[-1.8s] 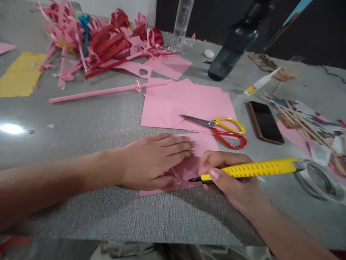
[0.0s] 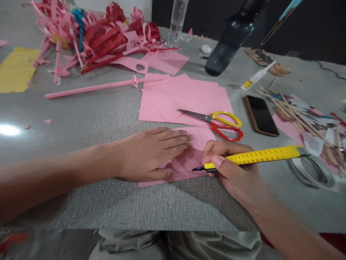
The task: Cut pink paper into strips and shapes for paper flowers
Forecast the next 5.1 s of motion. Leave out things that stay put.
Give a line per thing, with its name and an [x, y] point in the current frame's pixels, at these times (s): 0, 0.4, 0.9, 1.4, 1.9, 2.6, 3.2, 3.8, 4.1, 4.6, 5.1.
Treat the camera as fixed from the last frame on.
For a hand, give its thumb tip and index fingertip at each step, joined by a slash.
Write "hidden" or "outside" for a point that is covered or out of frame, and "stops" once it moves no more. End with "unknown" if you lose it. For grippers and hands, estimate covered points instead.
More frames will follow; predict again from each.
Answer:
yellow utility knife: [251, 157] [252, 159] [250, 159] [250, 161] [252, 159] [253, 159] [255, 158] [271, 145] [244, 105] [214, 113] [206, 108]
pink paper sheet with wavy edge: [182, 159] [182, 159] [182, 159] [182, 159] [182, 159] [182, 159] [182, 159] [188, 158] [189, 154] [182, 176] [186, 195]
left hand: [177, 176]/[192, 147] [176, 175]/[192, 147] [175, 175]/[193, 147] [175, 174]/[192, 148] [175, 174]/[192, 148] [176, 176]/[191, 148] [177, 175]/[190, 147] [180, 185]/[193, 150] [181, 222]/[200, 175] [188, 216]/[196, 207] [190, 246]/[191, 233]
right hand: [209, 155]/[211, 168] [206, 157]/[210, 170] [207, 158]/[210, 170] [205, 159]/[207, 170] [206, 157]/[208, 170] [207, 158]/[209, 170] [218, 152]/[212, 161] [241, 129]/[236, 122] [226, 101]/[225, 94] [219, 113]/[207, 96] [218, 108]/[212, 90]

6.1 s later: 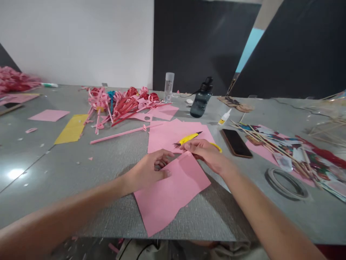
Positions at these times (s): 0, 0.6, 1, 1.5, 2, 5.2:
pink paper sheet with wavy edge: [169, 188] [172, 185] [177, 175] [169, 176] [171, 185] [166, 186]
left hand: [171, 172]/[176, 158] [167, 168]/[166, 174] [162, 163]/[156, 169] [148, 156]/[146, 159] [176, 198]/[187, 171] [166, 165]/[166, 163]
right hand: [187, 143]/[182, 148] [185, 151]/[185, 149] [192, 146]/[191, 144] [191, 161]/[189, 155] [188, 165]/[186, 162] unknown

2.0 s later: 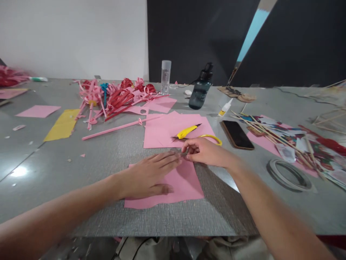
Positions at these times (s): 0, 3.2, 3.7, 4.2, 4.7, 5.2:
red and yellow handled scissors: [197, 140] hidden hidden [185, 164] [182, 162] [180, 163]
left hand: [173, 193]/[184, 164] [162, 159]/[162, 157] [165, 151]/[172, 148] [181, 168]/[190, 169] [178, 164]/[178, 170] [179, 164]/[181, 169]

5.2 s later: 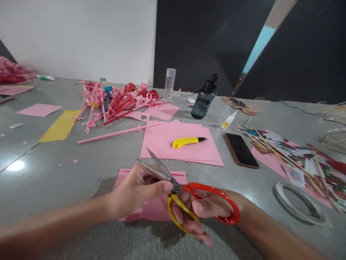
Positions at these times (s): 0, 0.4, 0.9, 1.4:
red and yellow handled scissors: [176, 187] [173, 180] [229, 169] hidden
left hand: [176, 186]/[177, 192] [171, 178]/[172, 182] [155, 169]/[161, 170] [154, 174]/[152, 175]
right hand: [197, 213]/[186, 225] [203, 193]/[179, 199] [250, 167]/[231, 173] unknown

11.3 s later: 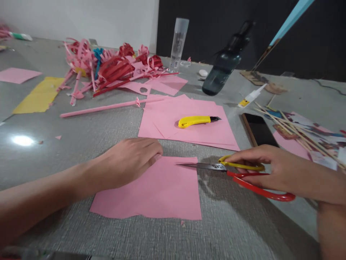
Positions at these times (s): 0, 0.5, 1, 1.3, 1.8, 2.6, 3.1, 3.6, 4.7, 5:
red and yellow handled scissors: [221, 167] [227, 169] [233, 170] [228, 170] [226, 168] [223, 166] [218, 167] [213, 168] [212, 170] [211, 171]
right hand: [238, 174]/[223, 164] [241, 178]/[226, 167] [249, 180]/[232, 169] [243, 179]/[229, 172] unknown

